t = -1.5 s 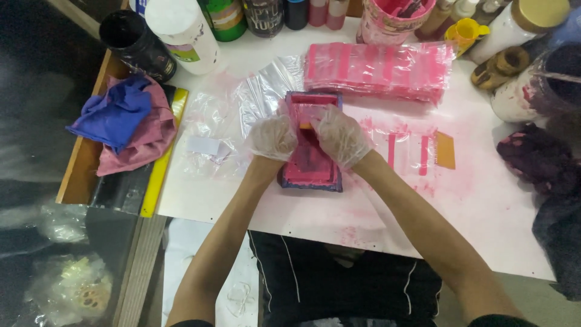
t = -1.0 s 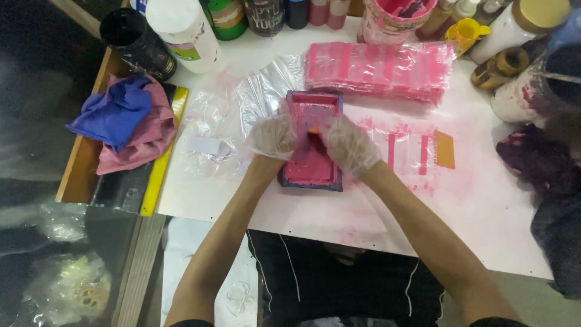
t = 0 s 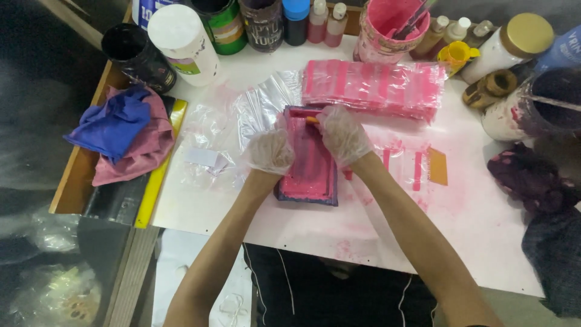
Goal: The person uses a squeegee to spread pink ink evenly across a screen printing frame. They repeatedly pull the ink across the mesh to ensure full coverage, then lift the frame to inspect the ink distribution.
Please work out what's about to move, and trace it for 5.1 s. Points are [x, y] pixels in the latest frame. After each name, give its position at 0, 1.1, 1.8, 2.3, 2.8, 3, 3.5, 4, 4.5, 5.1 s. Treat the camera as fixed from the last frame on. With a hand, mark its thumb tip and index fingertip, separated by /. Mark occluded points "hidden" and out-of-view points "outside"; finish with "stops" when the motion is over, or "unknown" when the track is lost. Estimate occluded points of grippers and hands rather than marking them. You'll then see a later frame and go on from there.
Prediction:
small orange squeegee: [313, 120] [310, 128] [306, 135] [307, 177] [309, 138] [309, 116] [308, 171] [306, 119] [306, 190] [307, 116]
left hand: [282, 145]/[282, 129] [285, 145]/[282, 135] [289, 149]/[286, 138] [288, 148]/[284, 146] [290, 147]/[286, 148] [290, 149]/[285, 148] [289, 144]/[285, 142] [293, 151]/[287, 147] [290, 152]/[286, 149] [283, 145]/[278, 125]
right hand: [315, 142]/[316, 139] [311, 134]/[314, 131] [311, 141]/[311, 137] [319, 175]/[314, 169] [309, 141]/[309, 135] [310, 115]/[317, 113] [314, 176]/[311, 173] [311, 138]/[315, 138] [309, 198]/[314, 193] [315, 124]/[315, 126]

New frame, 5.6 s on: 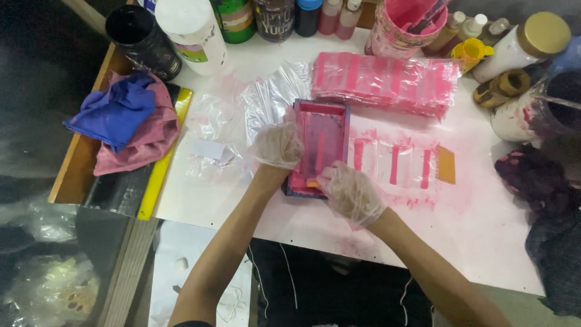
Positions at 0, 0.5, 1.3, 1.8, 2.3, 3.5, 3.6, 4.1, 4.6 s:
small orange squeegee: [314, 183] [318, 123] [314, 164] [322, 135] [319, 177] [316, 183] [319, 167] [318, 132] [315, 173]
left hand: [294, 143]/[290, 144] [293, 136]/[290, 132] [295, 141]/[291, 141] [293, 137]/[291, 139] [296, 144]/[292, 143] [294, 139]/[291, 127] [295, 144]/[291, 137] [296, 139]/[292, 136] [292, 146]/[289, 146]
right hand: [322, 192]/[327, 191] [324, 126]/[325, 129] [316, 165]/[316, 162] [325, 139]/[329, 133] [317, 184]/[325, 180] [319, 187]/[324, 181] [320, 170]/[324, 162] [322, 136]/[326, 133] [319, 176]/[321, 169]

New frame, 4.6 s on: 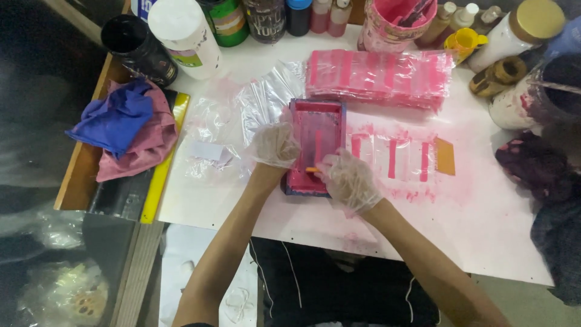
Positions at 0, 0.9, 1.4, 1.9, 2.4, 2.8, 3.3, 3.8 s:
small orange squeegee: [313, 170] [313, 166] [314, 128] [312, 164] [313, 134] [314, 147] [318, 158] [308, 104]
left hand: [290, 144]/[287, 144] [296, 135]/[293, 126] [296, 135]/[292, 125] [298, 135]/[293, 126] [296, 134]/[292, 124] [298, 133]/[294, 124] [295, 132]/[290, 124] [292, 138]/[290, 135]
right hand: [317, 172]/[318, 165] [313, 168]/[318, 168] [314, 130]/[319, 132] [317, 167]/[321, 166] [311, 147]/[316, 141] [322, 150]/[324, 150] [313, 166]/[315, 157] [311, 105]/[316, 96]

